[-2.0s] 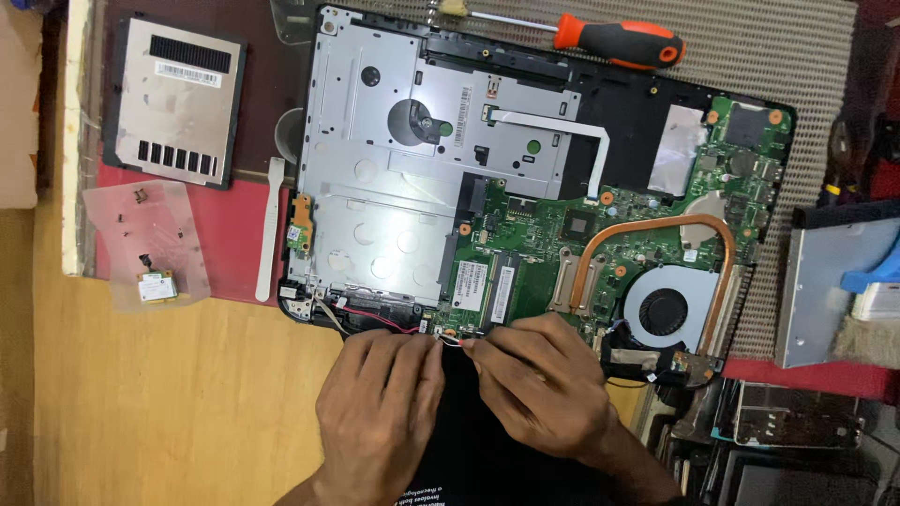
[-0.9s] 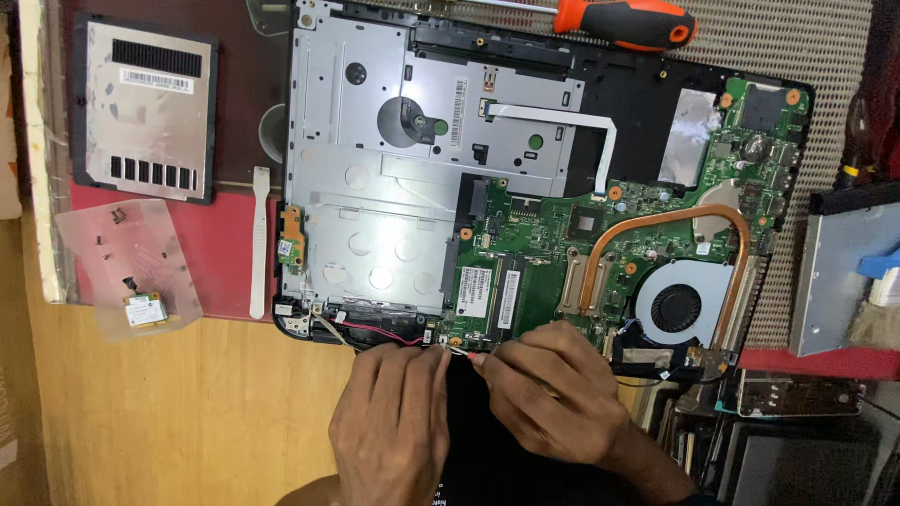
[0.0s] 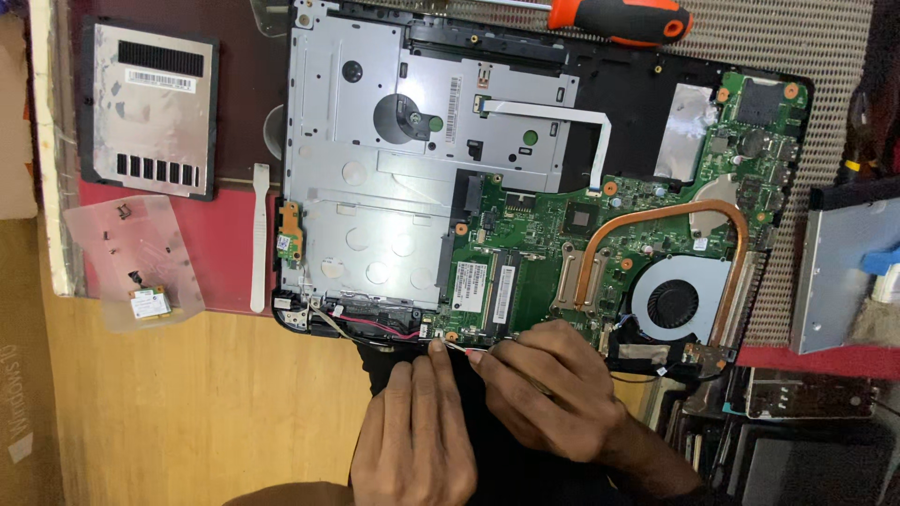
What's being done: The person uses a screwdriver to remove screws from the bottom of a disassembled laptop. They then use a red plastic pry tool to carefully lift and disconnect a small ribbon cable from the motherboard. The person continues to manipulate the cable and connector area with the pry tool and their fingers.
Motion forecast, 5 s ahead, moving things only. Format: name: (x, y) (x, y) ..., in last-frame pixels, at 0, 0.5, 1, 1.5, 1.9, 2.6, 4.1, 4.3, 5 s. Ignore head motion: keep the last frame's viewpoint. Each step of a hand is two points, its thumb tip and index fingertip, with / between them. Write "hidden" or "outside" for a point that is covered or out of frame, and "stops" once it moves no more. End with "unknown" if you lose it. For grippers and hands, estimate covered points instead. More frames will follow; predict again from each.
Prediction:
left hand: (444, 372)/(433, 343) (432, 380)/(434, 344) (432, 381)/(432, 345) (436, 389)/(435, 345) (431, 385)/(435, 340) (420, 357)/(427, 334) (422, 351)/(436, 323) (419, 353)/(439, 325) (409, 351)/(434, 322)

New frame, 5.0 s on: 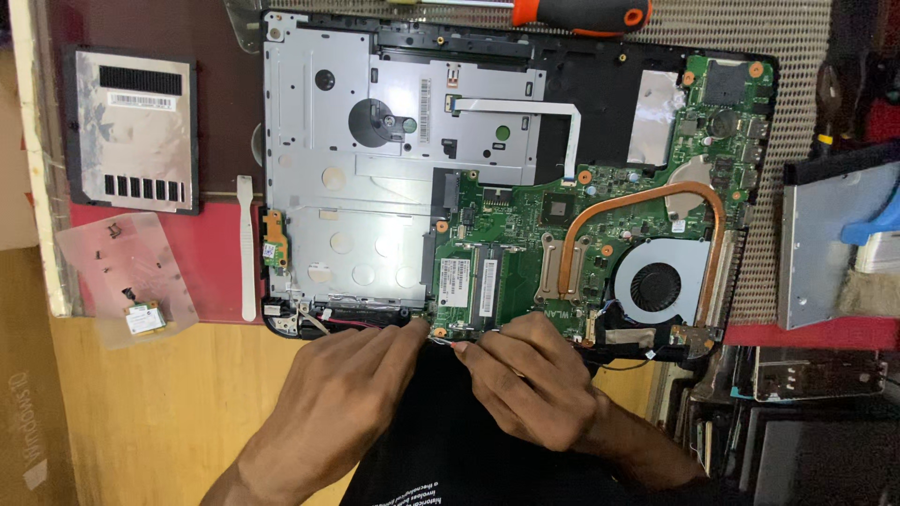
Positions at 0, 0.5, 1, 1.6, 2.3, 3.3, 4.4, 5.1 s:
small red and yellow screwdriver: (458, 344) (458, 345) (459, 344) (469, 343) (441, 361) (476, 375) (459, 394) (452, 408)
thin white antenna wire: (440, 342) (441, 340) (441, 341) (444, 346) hidden (394, 360) (390, 361) (342, 358)
left hand: (401, 349)/(423, 319) (403, 351)/(426, 321) (400, 347)/(427, 319) (414, 347)/(426, 326) (412, 337)/(400, 353) (357, 358)/(368, 350) (355, 357)/(346, 342) (241, 354)/(237, 344)
right hand: (467, 352)/(464, 344) (471, 360)/(462, 344) (471, 355)/(464, 346) (475, 351)/(478, 343) (418, 334)/(429, 327) (422, 352)/(428, 342) (428, 339)/(412, 354) (415, 353)/(398, 346)

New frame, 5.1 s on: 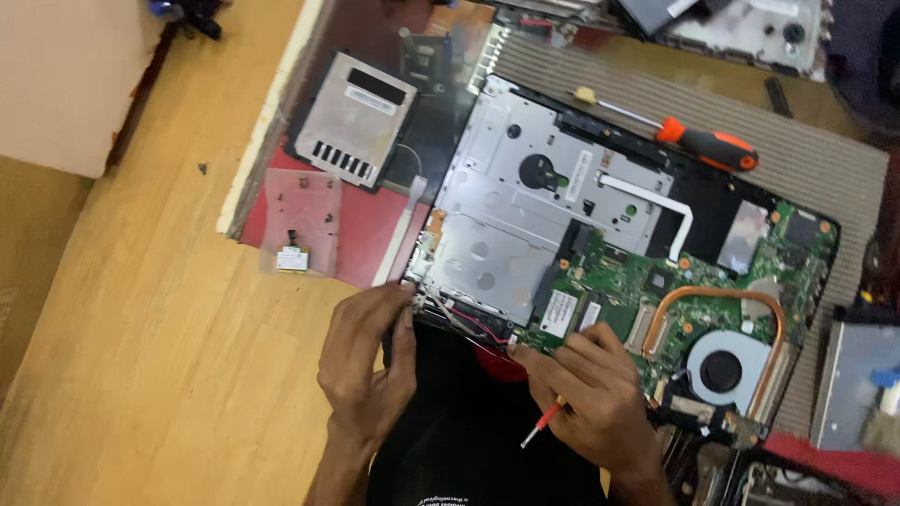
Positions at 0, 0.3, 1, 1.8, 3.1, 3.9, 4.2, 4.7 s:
small red and yellow screwdriver: (550, 413) (548, 412) (547, 410) (541, 415) (502, 397) (521, 395) (561, 391) (543, 380)
thin white antenna wire: (475, 339) (472, 341) (469, 333) (469, 342) (437, 305) (457, 311) (465, 317) (479, 334)
left hand: (402, 306)/(410, 295) (430, 313)/(441, 295) (421, 296)/(420, 276) (403, 311)/(421, 283) (390, 307)/(406, 287) (402, 301)/(424, 276) (453, 310)/(430, 279) (453, 301)/(436, 274)
right hand: (525, 358)/(515, 347) (525, 356)/(511, 349) (519, 359)/(510, 349) (517, 356)/(501, 341) (481, 343)/(460, 315) (491, 344)/(485, 314) (521, 335)/(510, 329) (503, 346)/(506, 335)

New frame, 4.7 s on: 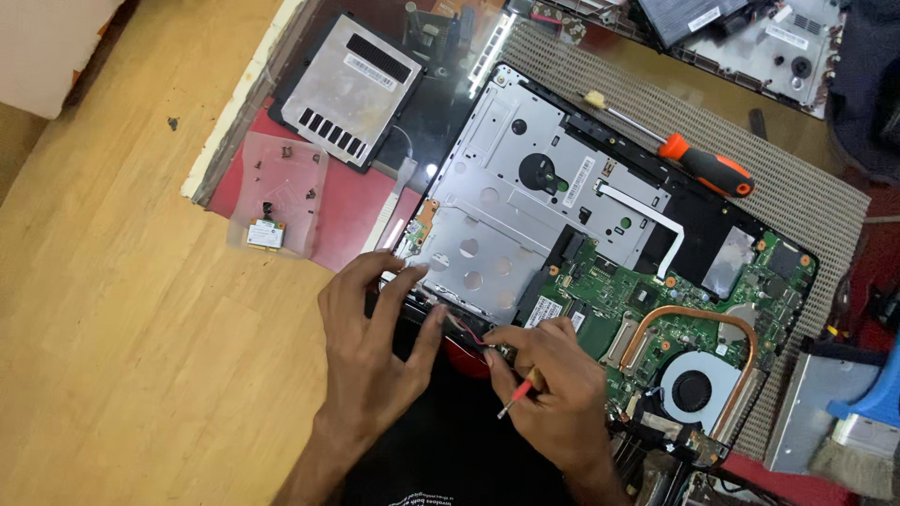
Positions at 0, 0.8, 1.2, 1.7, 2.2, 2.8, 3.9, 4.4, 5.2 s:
small red and yellow screwdriver: (522, 391) (513, 401) (507, 404) (514, 397) (509, 402) (495, 413) (509, 426) (490, 423) (503, 433)
thin white antenna wire: (461, 337) (439, 329) (437, 330) (418, 309) (460, 349) (415, 302) (468, 357) (415, 301) (458, 338)
left hand: (438, 301)/(423, 270) (392, 308)/(389, 289) (384, 320)/(410, 319) (433, 349)/(451, 334) (431, 342)/(445, 337) (434, 347)/(453, 337) (443, 352)/(453, 338) (447, 350)/(458, 338) (442, 346)/(446, 350)
right hand: (484, 351)/(488, 341) (485, 345)/(473, 345) (485, 350)/(465, 340) (490, 347)/(480, 341) (475, 353)/(474, 351) (472, 353)/(473, 355) (479, 360)/(476, 354) (472, 366)/(470, 346) (482, 372)/(474, 357)

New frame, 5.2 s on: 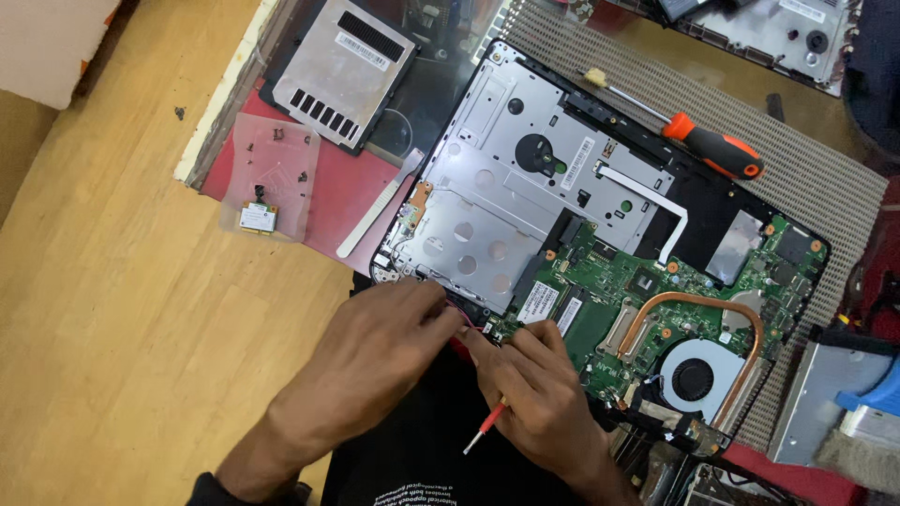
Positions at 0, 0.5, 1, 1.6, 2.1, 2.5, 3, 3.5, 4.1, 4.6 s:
small red and yellow screwdriver: (494, 416) (538, 385) (579, 390) (509, 376) (500, 388) (474, 350) (512, 368) stops
thin white antenna wire: (450, 321) (476, 344) (481, 345) (458, 342) (456, 339) (457, 342) (466, 346) (464, 346) (467, 348) (461, 344)
left hand: (434, 329)/(438, 333) (421, 326)/(451, 326) (452, 319)/(444, 320) (452, 316)/(440, 323) (448, 317)/(440, 324) (420, 316)/(447, 323) (428, 323)/(458, 322) (419, 317)/(450, 318) (416, 323)/(455, 326) (405, 322)/(455, 323)
right hand: (475, 356)/(466, 340) (521, 388)/(503, 348) (527, 366)/(546, 356) (480, 364)/(476, 350) (474, 368)/(470, 360) (468, 367)/(472, 368) (483, 353)/(482, 349) (482, 359)/(482, 355) stops

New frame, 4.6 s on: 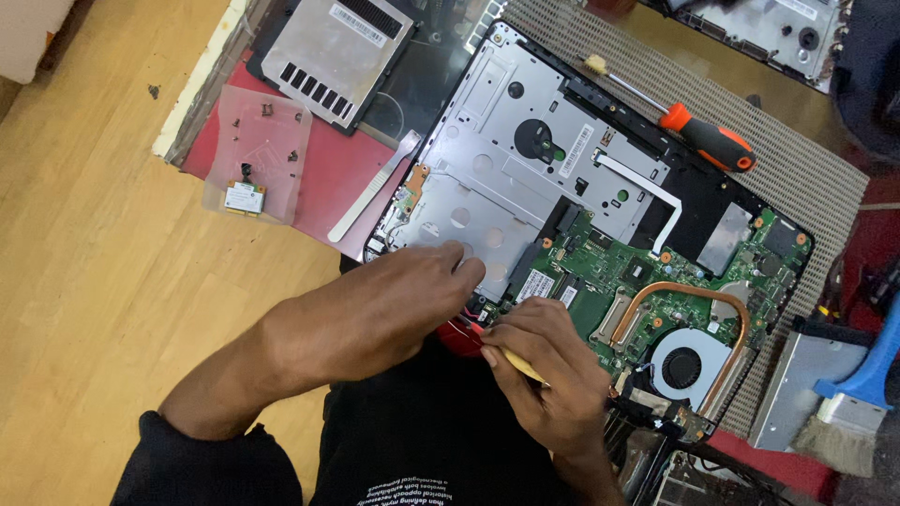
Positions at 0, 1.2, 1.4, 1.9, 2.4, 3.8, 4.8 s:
small red and yellow screwdriver: (513, 360) (502, 374) (502, 376) (515, 367) (503, 369) (464, 336) (499, 379)
left hand: (400, 307)/(452, 308) (433, 297)/(453, 305) (438, 295)/(447, 305) (427, 300)/(448, 301) (409, 292)/(432, 308) (423, 308)/(449, 311) (418, 300)/(447, 297)
right hand: (486, 345)/(485, 339) (475, 354)/(475, 348) (476, 351)/(476, 348) (487, 351)/(485, 342) (476, 352)/(477, 343) (453, 350)/(455, 348) (469, 355)/(471, 345)

